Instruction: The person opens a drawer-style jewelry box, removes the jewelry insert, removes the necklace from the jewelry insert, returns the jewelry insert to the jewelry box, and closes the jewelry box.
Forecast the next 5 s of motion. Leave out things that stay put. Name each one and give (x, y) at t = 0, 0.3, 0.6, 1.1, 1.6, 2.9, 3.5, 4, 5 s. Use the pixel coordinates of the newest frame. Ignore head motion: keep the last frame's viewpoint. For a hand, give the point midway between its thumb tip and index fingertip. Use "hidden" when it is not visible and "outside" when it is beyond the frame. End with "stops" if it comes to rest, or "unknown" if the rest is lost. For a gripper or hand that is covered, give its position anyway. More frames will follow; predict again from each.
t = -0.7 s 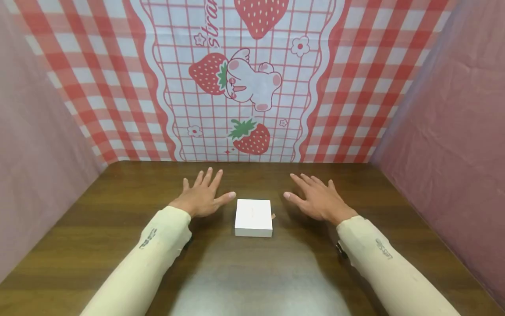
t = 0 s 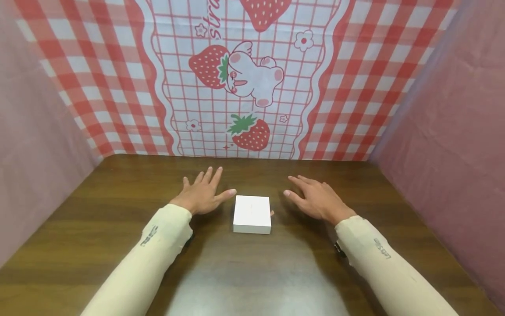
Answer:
left hand: (233, 177) (234, 178) (234, 179) (236, 178) (238, 184) (244, 194) (246, 201) (248, 200) (250, 211)
right hand: (291, 185) (291, 186) (290, 187) (290, 188) (291, 190) (285, 202) (283, 205) (281, 206) (276, 212)

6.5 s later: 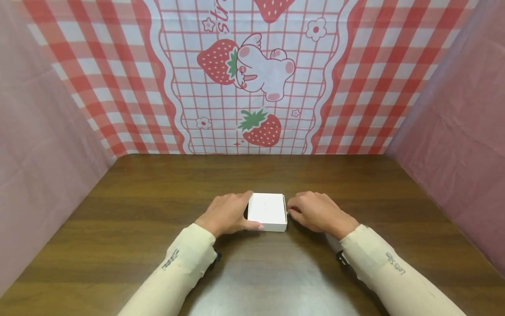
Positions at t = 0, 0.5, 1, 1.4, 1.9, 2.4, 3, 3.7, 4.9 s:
tan jewelry box drawer: (286, 212) (287, 212) (289, 212) (290, 213) (291, 213) (292, 212) (293, 212) (295, 212) (298, 212)
black square jewelry insert: hidden (286, 210) (287, 210) (288, 210) (289, 210) (291, 210) (292, 210) (294, 210) (298, 211)
right hand: (296, 213) (299, 214) (300, 214) (302, 213) (304, 213) (308, 213) (309, 213) (313, 213) (320, 214)

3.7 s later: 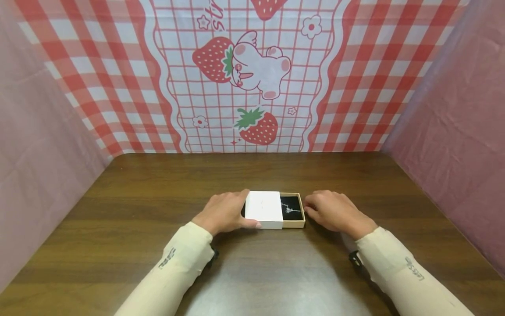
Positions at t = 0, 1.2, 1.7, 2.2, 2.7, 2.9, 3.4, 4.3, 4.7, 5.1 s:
right hand: (310, 211) (317, 211) (320, 211) (321, 211) (315, 202) (312, 202) (305, 205) (300, 209) stops

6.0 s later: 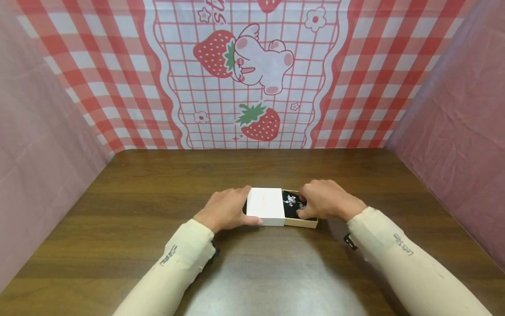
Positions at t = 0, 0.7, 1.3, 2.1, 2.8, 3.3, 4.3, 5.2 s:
black square jewelry insert: (296, 205) (297, 202) (296, 194) (291, 187) (284, 183) (279, 182) (274, 183) (274, 181)
silver pendant necklace: (292, 200) (295, 196) (295, 188) (291, 182) (286, 178) (281, 177) (274, 176) (271, 174)
left hand: (261, 205) (261, 205) (262, 205) (262, 204) (264, 190) (266, 182) (267, 185) (265, 186)
right hand: (306, 211) (312, 205) (308, 199) (302, 194) (297, 190) (293, 190) (285, 190) (288, 180)

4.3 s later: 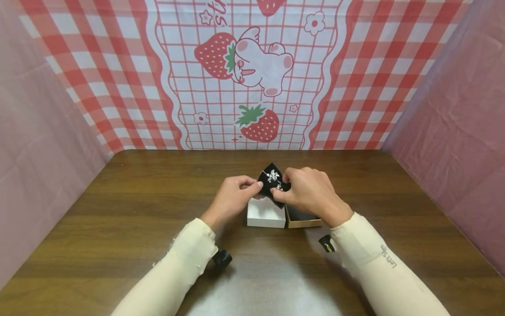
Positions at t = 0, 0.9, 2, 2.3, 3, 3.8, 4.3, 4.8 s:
right hand: (284, 190) (287, 180) (287, 194) (289, 195) (296, 186) (300, 177) (302, 171) (304, 167)

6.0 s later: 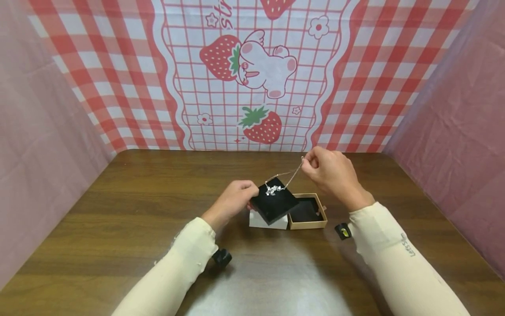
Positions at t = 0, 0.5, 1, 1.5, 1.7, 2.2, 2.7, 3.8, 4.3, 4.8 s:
right hand: (311, 162) (313, 156) (315, 151) (318, 146) (319, 146) (320, 146) (322, 145) (324, 140) (326, 141) (328, 141)

